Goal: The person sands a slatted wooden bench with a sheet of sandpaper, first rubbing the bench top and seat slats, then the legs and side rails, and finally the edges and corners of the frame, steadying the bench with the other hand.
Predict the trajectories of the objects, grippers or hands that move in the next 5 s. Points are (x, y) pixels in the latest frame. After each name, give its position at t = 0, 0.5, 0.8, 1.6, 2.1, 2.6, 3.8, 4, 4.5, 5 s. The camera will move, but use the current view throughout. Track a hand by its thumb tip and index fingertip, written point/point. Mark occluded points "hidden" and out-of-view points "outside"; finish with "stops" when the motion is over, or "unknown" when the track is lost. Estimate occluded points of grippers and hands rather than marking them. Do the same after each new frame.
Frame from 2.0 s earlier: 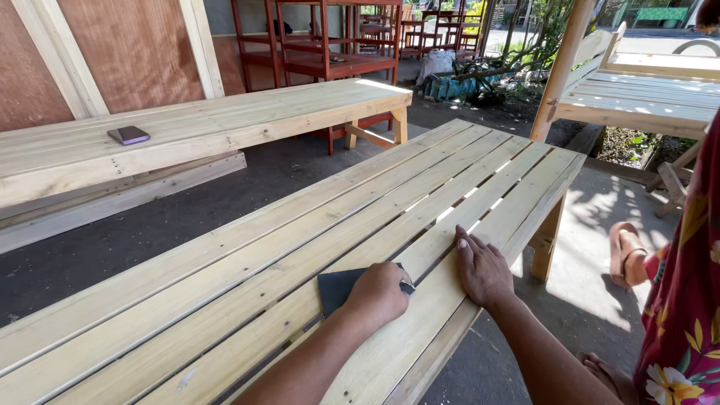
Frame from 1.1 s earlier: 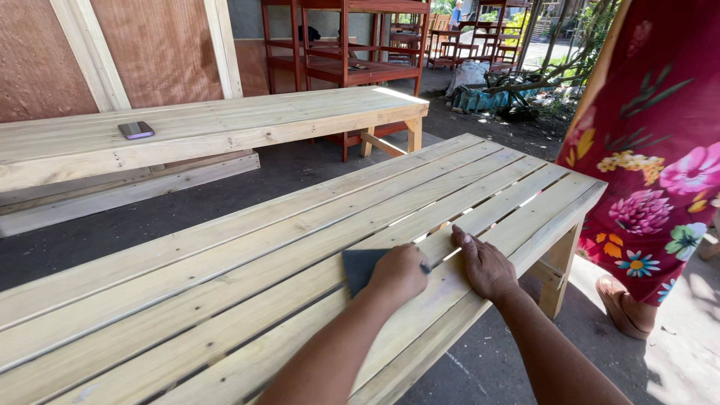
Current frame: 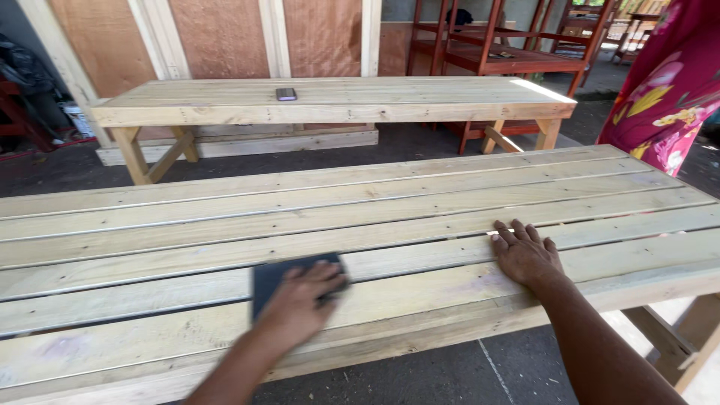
dark gray sandpaper sheet: (292, 288) (398, 295) (353, 306) (444, 273) (454, 274) (462, 276) (446, 277) (446, 277) (442, 286) (454, 238)
left hand: (340, 301)/(348, 278) (439, 322)/(448, 301) (386, 346)/(402, 325) (489, 292)/(491, 272) (493, 296)/(502, 273) (506, 300)/(511, 285) (487, 293)/(490, 276) (482, 297)/(488, 279) (489, 307)/(501, 298) (494, 251)/(499, 230)
right hand: (492, 233)/(496, 214) (462, 235)/(466, 214) (463, 236)/(467, 216) (525, 210)/(493, 214) (535, 211)/(497, 215) (547, 214)/(504, 215) (537, 210)/(495, 220) (533, 210)/(494, 221) (533, 212)/(495, 220) (535, 210)/(499, 216)

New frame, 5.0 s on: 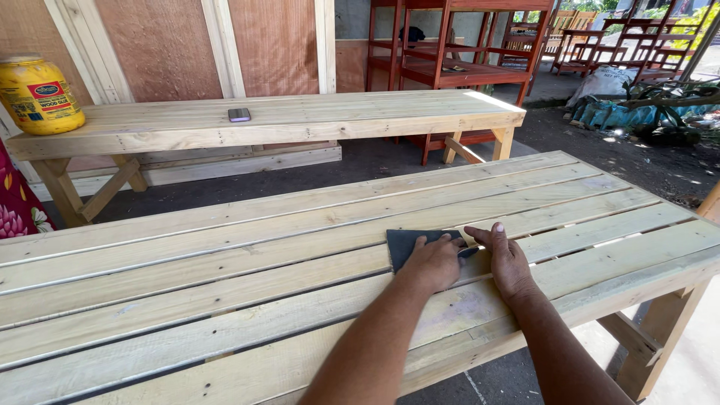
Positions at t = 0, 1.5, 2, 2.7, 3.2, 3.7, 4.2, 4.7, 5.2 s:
dark gray sandpaper sheet: (422, 250) (425, 289) (419, 296) (346, 313) (252, 331) (130, 357) outside outside outside
left hand: (463, 260)/(465, 238) (468, 312)/(462, 291) (472, 309)/(469, 292) (391, 317)/(384, 289) (297, 322)/(293, 292) (177, 352)/(182, 313) outside outside outside
right hand: (499, 216)/(463, 224) (502, 215)/(460, 226) (487, 215)/(456, 227) (433, 248)/(439, 222) (345, 245)/(355, 222) (235, 256)/(255, 227) (122, 276)/(166, 241) outside/(44, 280) outside/(10, 297)

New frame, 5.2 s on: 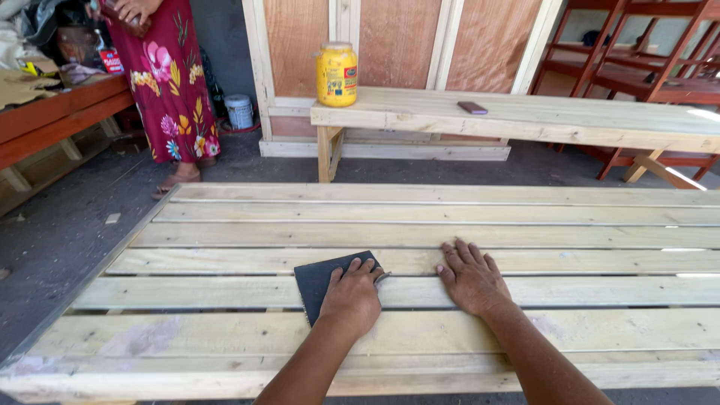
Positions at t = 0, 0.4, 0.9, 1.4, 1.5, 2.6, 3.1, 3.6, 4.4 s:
dark gray sandpaper sheet: (335, 285) (340, 284) (371, 281) (256, 284) (333, 304) (251, 313) (189, 341) (86, 346) (115, 371)
left hand: (370, 293)/(379, 275) (374, 296)/(379, 280) (413, 288)/(414, 265) (298, 281)/(302, 259) (357, 318)/(365, 286) (293, 302)/(285, 284) (241, 315)/(228, 300) (134, 318)/(106, 298) (153, 361)/(105, 347)
right hand: (439, 262)/(445, 238) (441, 264)/(447, 243) (432, 259)/(437, 236) (415, 258)/(422, 234) (407, 256)/(414, 234) (366, 260)/(368, 235) (363, 260)/(361, 238) (366, 255)/(367, 235) (253, 273)/(268, 247)

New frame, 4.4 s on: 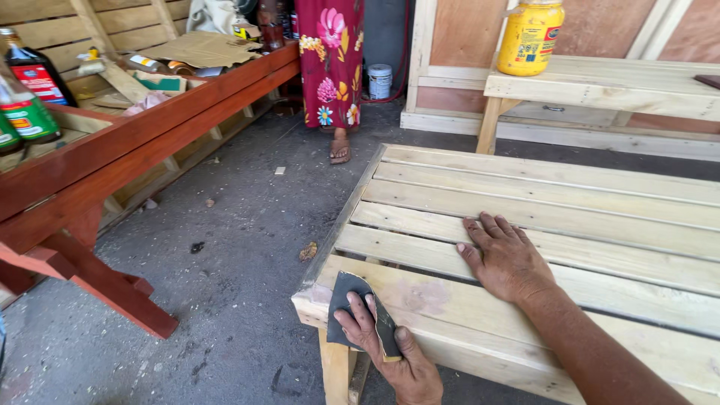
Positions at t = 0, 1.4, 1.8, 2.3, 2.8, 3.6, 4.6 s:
dark gray sandpaper sheet: (360, 316) (300, 317) (307, 324) (316, 355) (308, 319) (336, 259) (342, 205)
slatted wooden bench: (596, 283) (596, 283) (596, 283) (596, 283) (595, 270) (583, 214) (589, 188)
left hand: (392, 317)/(351, 291) (299, 320)/(316, 318) (321, 317)/(328, 306) (317, 339)/(330, 350) (315, 310)/(326, 307) (341, 246)/(350, 256) (345, 191)/(353, 206)
right hand: (462, 245)/(470, 219) (440, 243)/(451, 217) (442, 242)/(451, 218) (423, 261)/(437, 228) (412, 320)/(439, 281) (441, 170)/(461, 179) (453, 141)/(470, 162)

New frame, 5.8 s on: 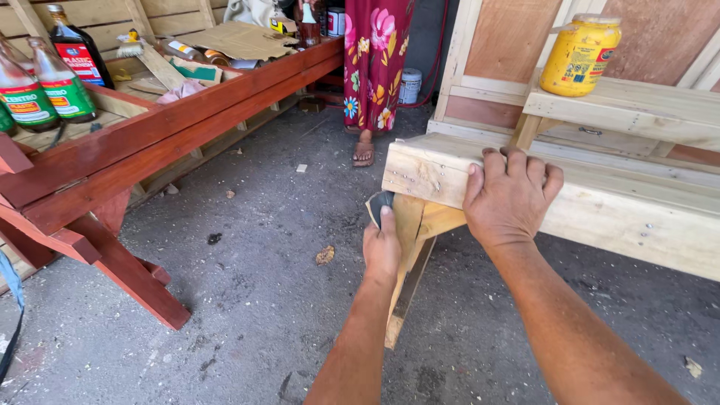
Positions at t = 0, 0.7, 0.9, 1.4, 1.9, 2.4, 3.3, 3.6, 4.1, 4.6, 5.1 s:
dark gray sandpaper sheet: (380, 207) (383, 209) (355, 320) (368, 249) (359, 279) (368, 236) (372, 203) (370, 193) (469, 188) (532, 202) (369, 152)
slatted wooden bench: (602, 205) (598, 204) (592, 199) (600, 202) (600, 200) (612, 202) (627, 211) (627, 211) (653, 213) (675, 218) (685, 211)
left hand: (387, 186)/(394, 202) (393, 191)/(399, 201) (361, 302)/(353, 294) (373, 225)/(382, 235) (365, 259)/(376, 274) (379, 211)/(396, 239) (382, 174)/(345, 170) (399, 177)/(369, 155) (506, 217)/(516, 164) (545, 229)/(562, 174) (407, 175)/(391, 134)
right hand: (470, 167)/(486, 153) (468, 167)/(494, 154) (467, 164)/(493, 154) (464, 165)/(489, 155) (466, 158)/(490, 150) (463, 169)/(488, 160) (462, 177)/(484, 163) (466, 174)/(472, 163) (602, 175)/(590, 165) (633, 182)/(621, 175) (627, 187)/(620, 174)

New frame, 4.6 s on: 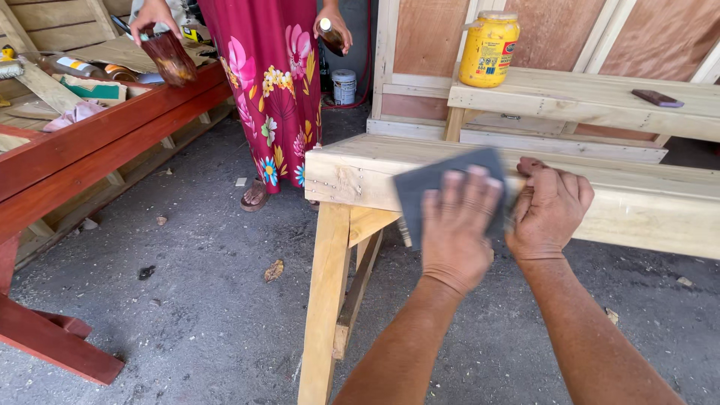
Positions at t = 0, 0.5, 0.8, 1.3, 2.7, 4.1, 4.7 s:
dark gray sandpaper sheet: (450, 197) (275, 171) (333, 196) (327, 238) (364, 234) (349, 238) (369, 214)
slatted wooden bench: (568, 197) (577, 189) (566, 187) (554, 184) (527, 170) (535, 176) (534, 172)
left hand: (465, 221)/(471, 168) (321, 189)/(295, 150) (381, 198)/(362, 155) (360, 271)/(366, 222) (371, 274)/(366, 260) (376, 256)/(385, 231) (379, 240)/(400, 207)
right hand: (529, 170)/(519, 164) (527, 174)/(520, 163) (524, 172)/(520, 161) (522, 170)/(519, 161) (415, 153)/(433, 121) (415, 159)/(431, 130) (419, 151)/(433, 128)

